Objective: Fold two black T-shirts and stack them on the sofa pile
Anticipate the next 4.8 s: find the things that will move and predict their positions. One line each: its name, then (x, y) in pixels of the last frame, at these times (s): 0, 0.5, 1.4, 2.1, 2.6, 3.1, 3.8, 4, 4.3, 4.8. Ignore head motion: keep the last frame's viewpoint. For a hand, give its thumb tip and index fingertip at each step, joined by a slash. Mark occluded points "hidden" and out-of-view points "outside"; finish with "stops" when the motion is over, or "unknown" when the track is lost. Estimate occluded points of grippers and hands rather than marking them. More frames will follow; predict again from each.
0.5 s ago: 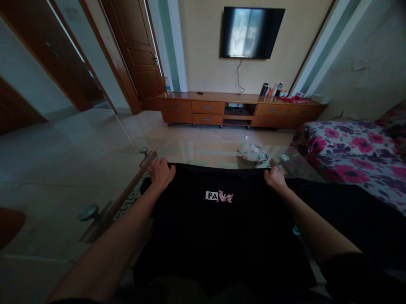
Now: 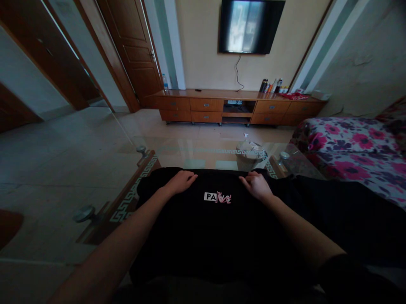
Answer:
black T-shirt with white and pink logo: (217, 226) (216, 225) (211, 226) (212, 234) (211, 231) (211, 229) (211, 237) (210, 238) (211, 233) (211, 235)
left hand: (196, 176)/(194, 180) (193, 176)/(192, 166) (181, 179)/(176, 172) (175, 207)/(172, 193) unknown
right hand: (243, 178)/(245, 184) (239, 175)/(241, 167) (243, 176)/(245, 175) (240, 208)/(248, 193) unknown

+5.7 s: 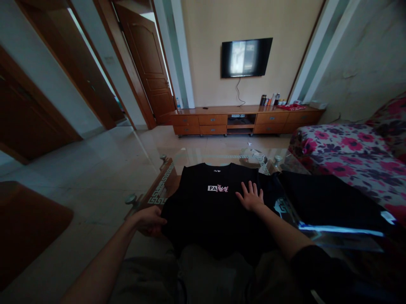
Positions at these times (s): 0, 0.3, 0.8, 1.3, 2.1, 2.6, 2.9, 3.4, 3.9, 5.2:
left hand: (170, 223)/(159, 228) (165, 227)/(154, 228) (155, 236)/(150, 236) (168, 206)/(173, 193) (179, 191)/(181, 188) (190, 189)/(187, 180) (183, 190)/(181, 181) stops

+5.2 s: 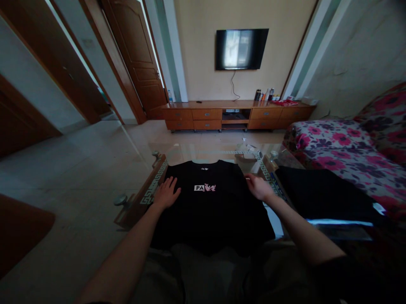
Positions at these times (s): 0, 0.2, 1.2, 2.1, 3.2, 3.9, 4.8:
left hand: (180, 189)/(176, 179) (180, 189)/(176, 179) (210, 189)/(210, 180) (239, 198)/(240, 191) (240, 200)/(240, 191) (239, 203)/(238, 188) (236, 204)/(229, 184)
right hand: (247, 182)/(245, 180) (262, 204)/(258, 192) (258, 201)/(260, 200) (254, 194)/(257, 198) (241, 169)/(244, 172) (231, 172)/(237, 165) (235, 184)/(237, 174)

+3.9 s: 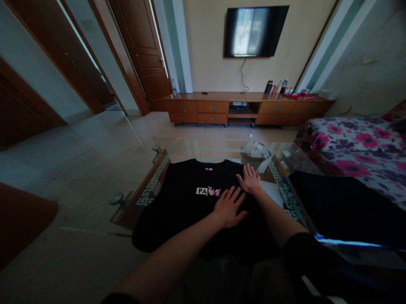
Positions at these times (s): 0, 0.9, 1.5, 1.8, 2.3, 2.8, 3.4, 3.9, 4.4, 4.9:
left hand: (247, 213)/(246, 195) (244, 214)/(235, 189) (189, 189)/(189, 176) (172, 195)/(172, 184) (176, 193)/(174, 182) (176, 193)/(174, 181) (180, 190)/(178, 178) (180, 190)/(179, 178) (179, 189)/(178, 179) (177, 203)/(172, 191)
right hand: (238, 175)/(245, 167) (242, 189)/(245, 177) (249, 192)/(253, 180) (246, 188)/(250, 177) (241, 177)/(238, 175) (246, 170)/(247, 167) (247, 173)/(258, 165) (246, 176)/(249, 169) (246, 175)/(250, 169) (249, 207)/(249, 193)

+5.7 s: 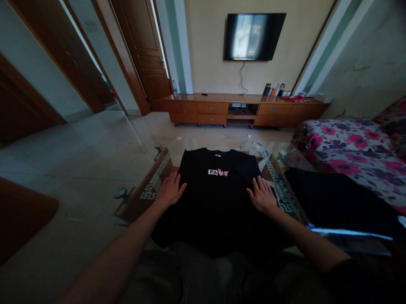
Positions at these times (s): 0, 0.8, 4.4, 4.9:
black T-shirt with white and pink logo: (218, 201) (219, 203) (218, 194) (221, 192)
left hand: (186, 184)/(181, 174) (173, 188)/(170, 179) (160, 197)/(161, 193) (138, 202)/(142, 197)
right hand: (249, 189)/(255, 178) (260, 189)/(265, 180) (299, 213)/(297, 208) unknown

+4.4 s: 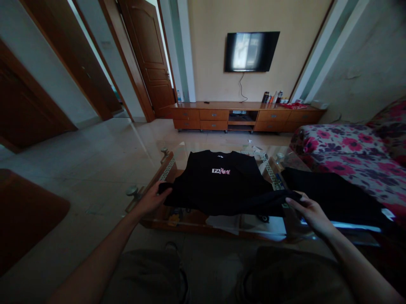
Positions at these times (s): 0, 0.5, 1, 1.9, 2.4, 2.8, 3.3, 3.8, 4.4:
black T-shirt with white and pink logo: (221, 187) (223, 187) (223, 207) (221, 190) stops
left hand: (171, 190)/(171, 187) (154, 192)/(156, 189) (128, 238)/(137, 235) (179, 181)/(177, 175) (178, 182)/(179, 177) (177, 184)/(183, 177) stops

